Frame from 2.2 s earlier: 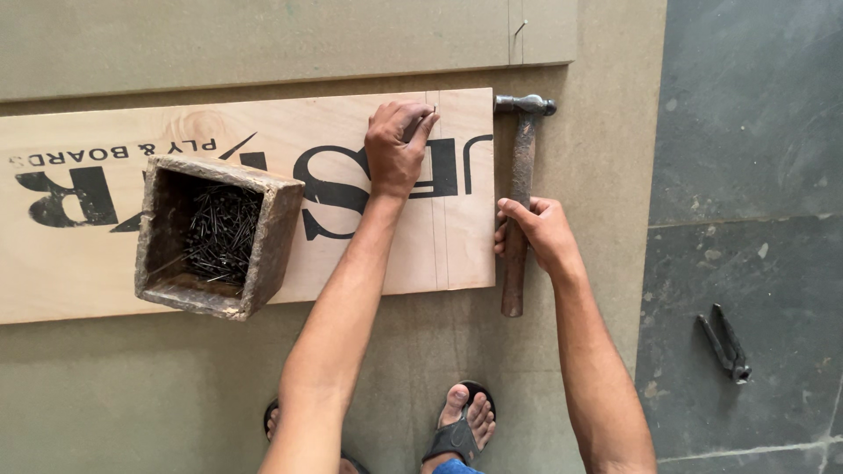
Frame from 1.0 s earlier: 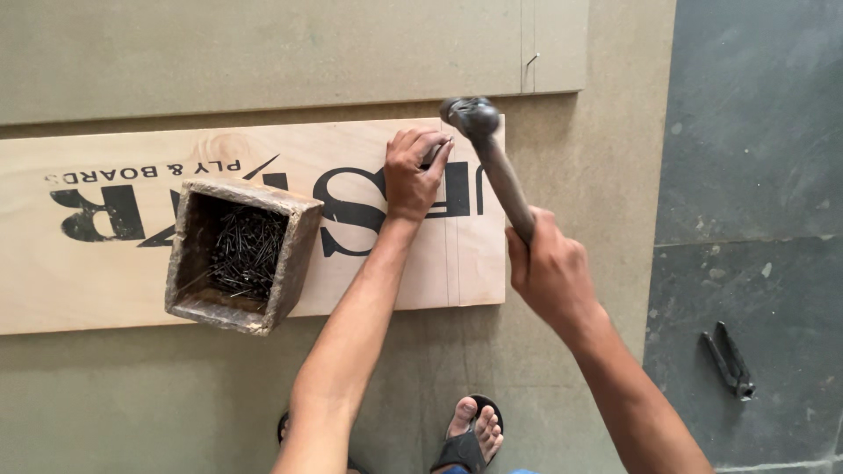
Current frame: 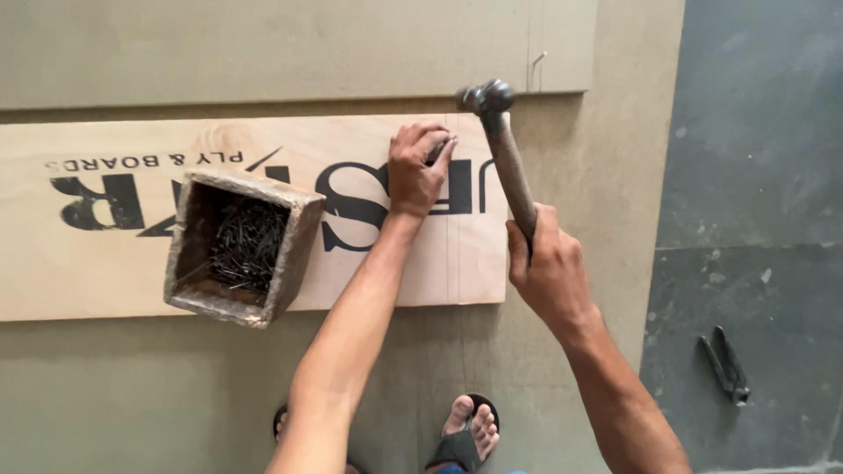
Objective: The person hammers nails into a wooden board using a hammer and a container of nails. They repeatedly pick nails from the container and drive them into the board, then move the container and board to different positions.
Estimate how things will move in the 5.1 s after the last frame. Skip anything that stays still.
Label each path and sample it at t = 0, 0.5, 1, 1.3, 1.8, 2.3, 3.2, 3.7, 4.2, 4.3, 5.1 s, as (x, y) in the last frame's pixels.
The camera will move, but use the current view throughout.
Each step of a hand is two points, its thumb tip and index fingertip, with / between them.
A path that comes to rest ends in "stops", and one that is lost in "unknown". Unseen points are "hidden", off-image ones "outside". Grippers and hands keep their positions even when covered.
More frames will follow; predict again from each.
ball-peen hammer with wooden handle: (511, 175) (512, 196) (521, 205) (511, 178) (507, 189) (513, 198) (488, 235) (486, 234) (512, 273) (541, 303) (532, 330)
thin metal nail: hidden hidden hidden hidden hidden hidden hidden hidden (262, 232) (306, 291) (453, 311)
left hand: (451, 149)/(447, 143) (450, 149)/(446, 144) (452, 150)/(447, 145) (449, 150)/(445, 142) (411, 179)/(411, 140) (415, 150)/(425, 113) (258, 227)/(251, 220) (235, 228)/(233, 228) (258, 240)/(244, 238) (304, 288)/(280, 297) (450, 320)/(450, 313)
right hand: (512, 233)/(527, 219) (511, 243)/(528, 227) (513, 240)/(527, 224) (514, 226)/(531, 215) (512, 236)/(527, 225) (512, 237)/(521, 230) (467, 258)/(474, 265) (468, 256)/(476, 264) (494, 295)/(505, 303) (524, 322)/(541, 333) (511, 346)/(516, 356)

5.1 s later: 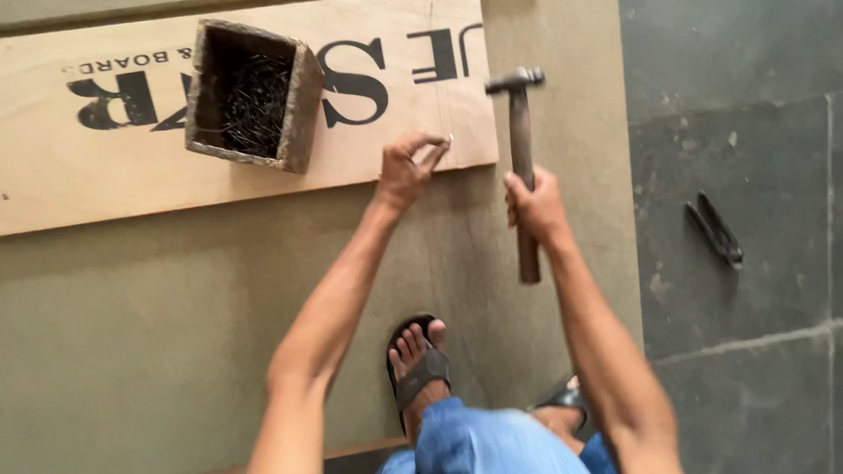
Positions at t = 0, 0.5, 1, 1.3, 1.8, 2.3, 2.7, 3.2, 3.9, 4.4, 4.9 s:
ball-peen hammer with wooden handle: (522, 155) (524, 171) stops
right hand: (505, 176)/(511, 188) (509, 190)/(514, 200) stops

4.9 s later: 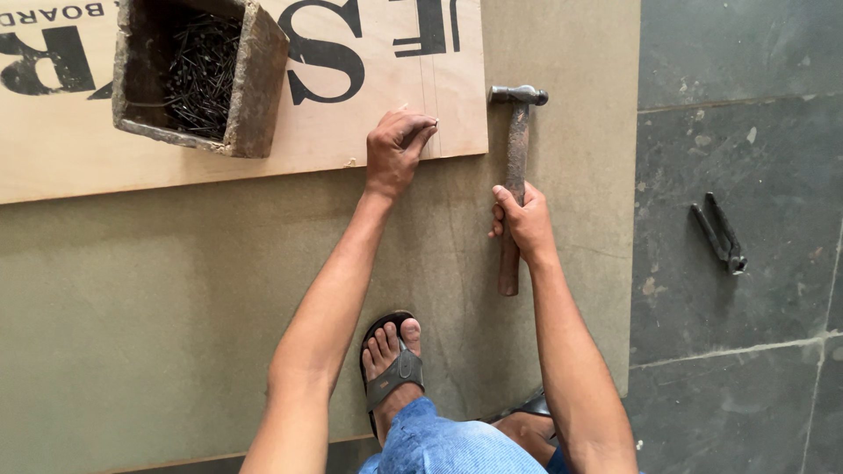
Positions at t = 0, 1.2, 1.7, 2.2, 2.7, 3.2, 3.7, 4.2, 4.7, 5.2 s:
ball-peen hammer with wooden handle: (515, 170) (518, 172) (498, 165) (486, 174) (479, 171) (484, 155) (490, 173) (509, 196) (499, 200) (490, 185)
right hand: (496, 188)/(500, 198) (507, 189)/(508, 198) (508, 215)/(523, 187) (498, 218)/(511, 196) (492, 215)/(504, 202) (497, 209)/(511, 188) (502, 225)/(517, 202) (504, 231)/(522, 211) (494, 231)/(510, 212) (490, 219)/(503, 201)

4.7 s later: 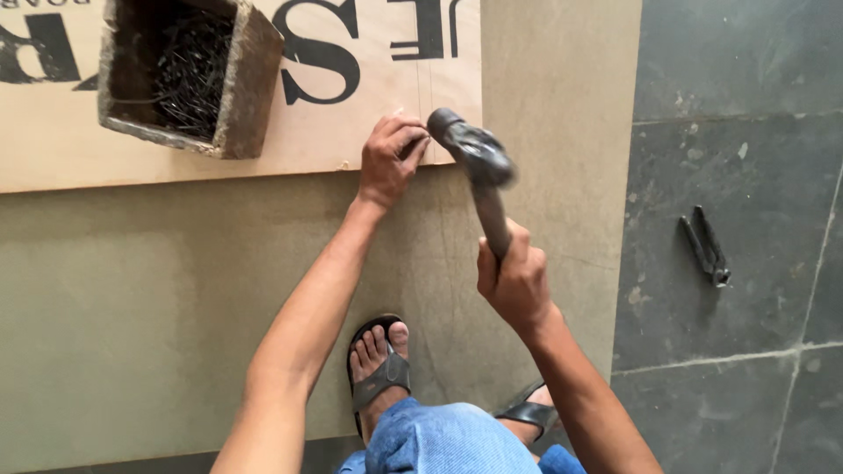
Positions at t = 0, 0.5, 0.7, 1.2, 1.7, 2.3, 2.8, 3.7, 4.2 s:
ball-peen hammer with wooden handle: (490, 211) (482, 194) (474, 178) (502, 169) (521, 150) stops
square wooden box of nails: (188, 71) (188, 71) (188, 71) (188, 71) (182, 57) (449, 155) (713, 164) (697, 173) (697, 173)
left hand: (426, 142)/(423, 138) (426, 140)/(424, 132) (426, 139)/(424, 131) (427, 138)/(425, 133) (262, 105)/(210, 79) (390, 218)/(406, 217) (643, 184)/(689, 133) (343, 179)/(293, 151) (354, 172)/(269, 148)
right hand: (483, 242)/(500, 224) (480, 229)/(494, 212) (478, 222)/(494, 209) (498, 207)/(504, 203) (505, 157)/(524, 135) (502, 172)/(515, 113) (707, 205)/(703, 201) (441, 145)/(485, 104) (444, 143)/(480, 104)

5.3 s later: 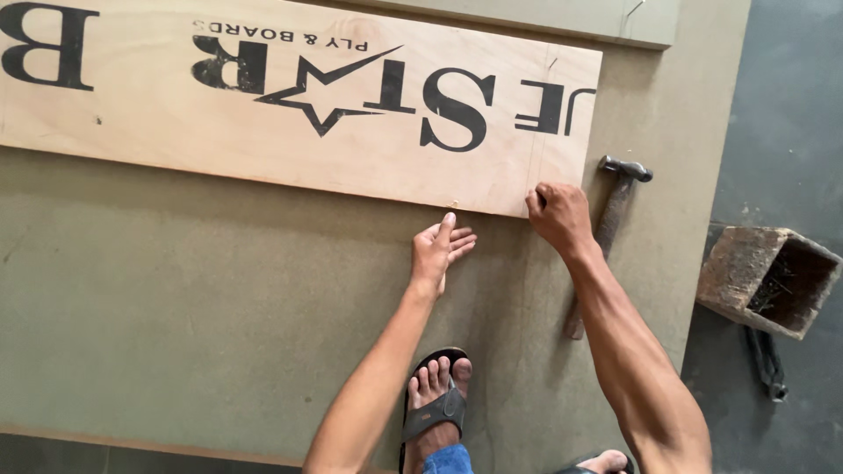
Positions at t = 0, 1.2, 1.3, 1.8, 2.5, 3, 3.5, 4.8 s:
plywood board with black lettering: (303, 99) (324, 91) (324, 92) (310, 82) (317, 200) (353, 174) (319, 165) (354, 139)
left hand: (449, 216)/(458, 220) (512, 167)/(496, 133) (510, 166)/(497, 130) (517, 178)/(502, 143) (482, 246)/(468, 217) (501, 164)/(483, 115) (424, 210)/(403, 177) (412, 215)/(422, 212)
right hand: (529, 193)/(540, 203) (489, 56)/(510, 47) (490, 53)/(511, 48) (514, 38)/(560, 35) (501, 217)/(546, 183) (629, 200)/(597, 189) (580, 199)/(568, 230) (609, 207)/(609, 198)

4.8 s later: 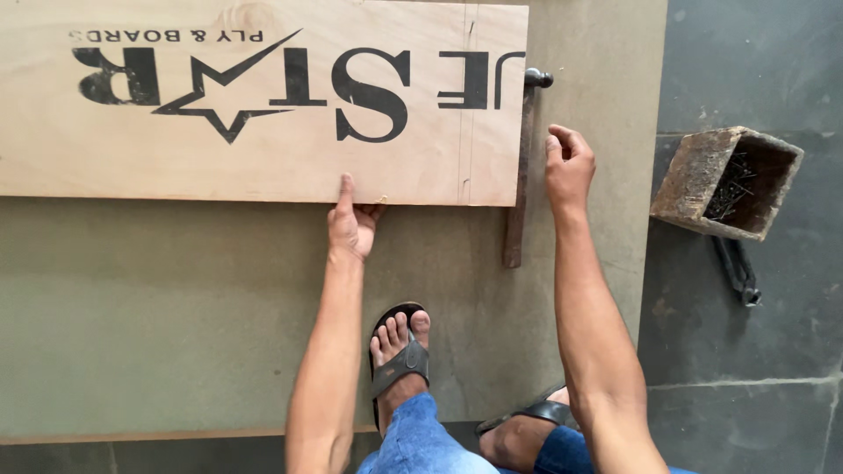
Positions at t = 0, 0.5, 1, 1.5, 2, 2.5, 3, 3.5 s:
left hand: (345, 177)/(361, 173) (391, 160)/(413, 169) outside/(826, 87) unknown
right hand: (551, 138)/(552, 128) (536, 104)/(529, 94) (798, 65)/(716, 51) unknown

